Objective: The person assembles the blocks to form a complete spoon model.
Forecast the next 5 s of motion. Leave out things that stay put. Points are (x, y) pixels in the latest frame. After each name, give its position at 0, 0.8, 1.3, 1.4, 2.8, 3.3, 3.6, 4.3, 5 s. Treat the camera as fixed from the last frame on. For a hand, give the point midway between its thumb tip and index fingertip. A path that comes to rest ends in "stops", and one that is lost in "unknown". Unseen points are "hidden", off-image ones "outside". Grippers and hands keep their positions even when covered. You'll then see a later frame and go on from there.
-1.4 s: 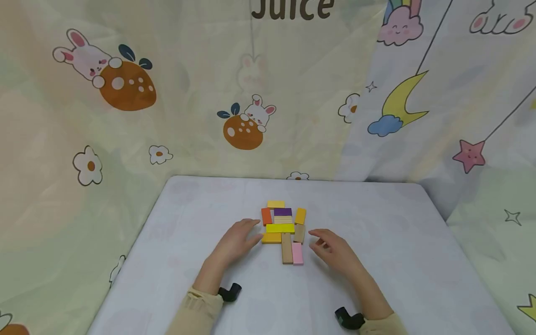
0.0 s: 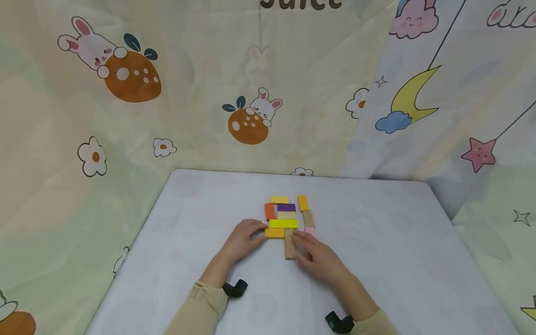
long wooden block: (290, 244) (289, 247) (290, 250) (290, 250) (275, 265) (275, 262) stops
right hand: (294, 248) (287, 251) (288, 253) (288, 253) (273, 268) stops

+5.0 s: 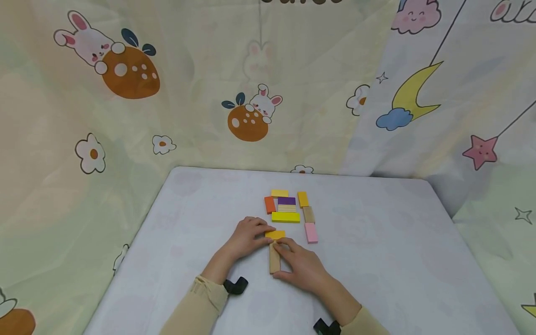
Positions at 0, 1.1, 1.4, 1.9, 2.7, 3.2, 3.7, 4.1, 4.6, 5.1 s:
pink block: (311, 233) (311, 233) (311, 233) (311, 236) (310, 236) (310, 236) (304, 240) (286, 261) (275, 283) (275, 288)
right hand: (274, 261) (312, 235) (315, 238) (315, 241) (313, 239) (313, 239) (306, 242) (287, 265) (276, 285) (275, 293)

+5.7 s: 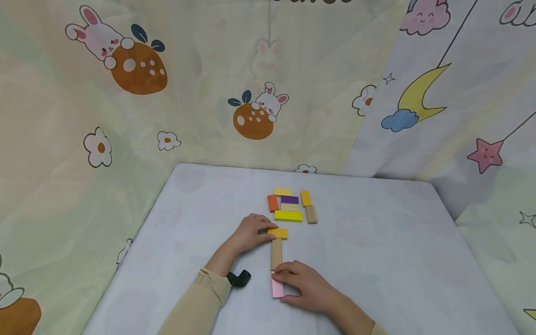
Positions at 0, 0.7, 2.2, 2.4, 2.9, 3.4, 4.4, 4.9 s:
right hand: (276, 292) (276, 292) (279, 283) (291, 260) (317, 217) (315, 214) (314, 215) (312, 224)

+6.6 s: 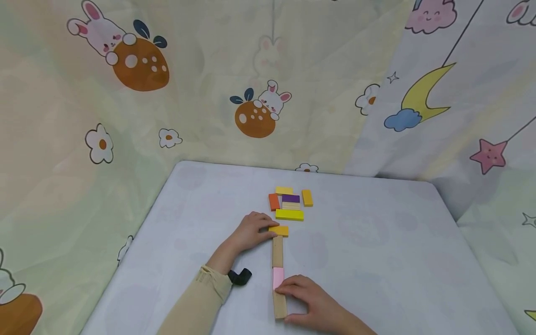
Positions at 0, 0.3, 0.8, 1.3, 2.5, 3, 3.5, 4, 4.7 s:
right hand: (282, 309) (280, 315) (279, 316) (277, 315) (276, 315) (296, 257) (307, 214) (303, 214) (302, 218)

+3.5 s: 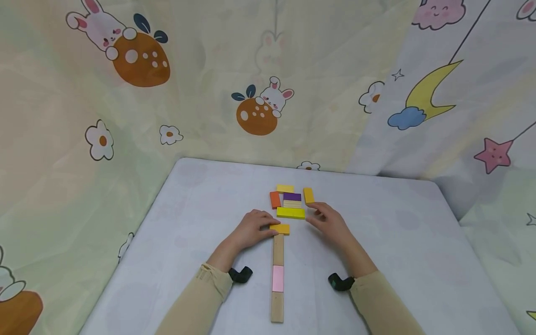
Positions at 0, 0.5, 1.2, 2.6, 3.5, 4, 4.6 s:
long bright yellow block: (291, 213) (291, 212) (292, 214) (282, 220) stops
pale wooden block: (292, 204) (292, 204) (292, 204) (292, 204) (292, 204) (293, 196) (293, 193)
right hand: (308, 213) (305, 213) (303, 216) (292, 222) (294, 217) (300, 204) (296, 194)

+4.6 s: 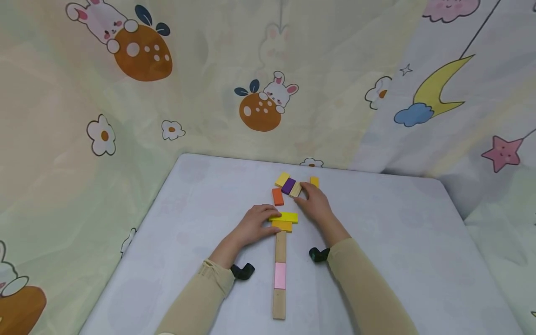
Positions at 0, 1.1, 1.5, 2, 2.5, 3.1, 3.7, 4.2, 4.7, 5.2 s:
pale wooden block: (296, 190) (296, 203) stops
right hand: (299, 191) (300, 204) (300, 205) (299, 206) (299, 206) (300, 206) (300, 207) (299, 214) (298, 222) (298, 222)

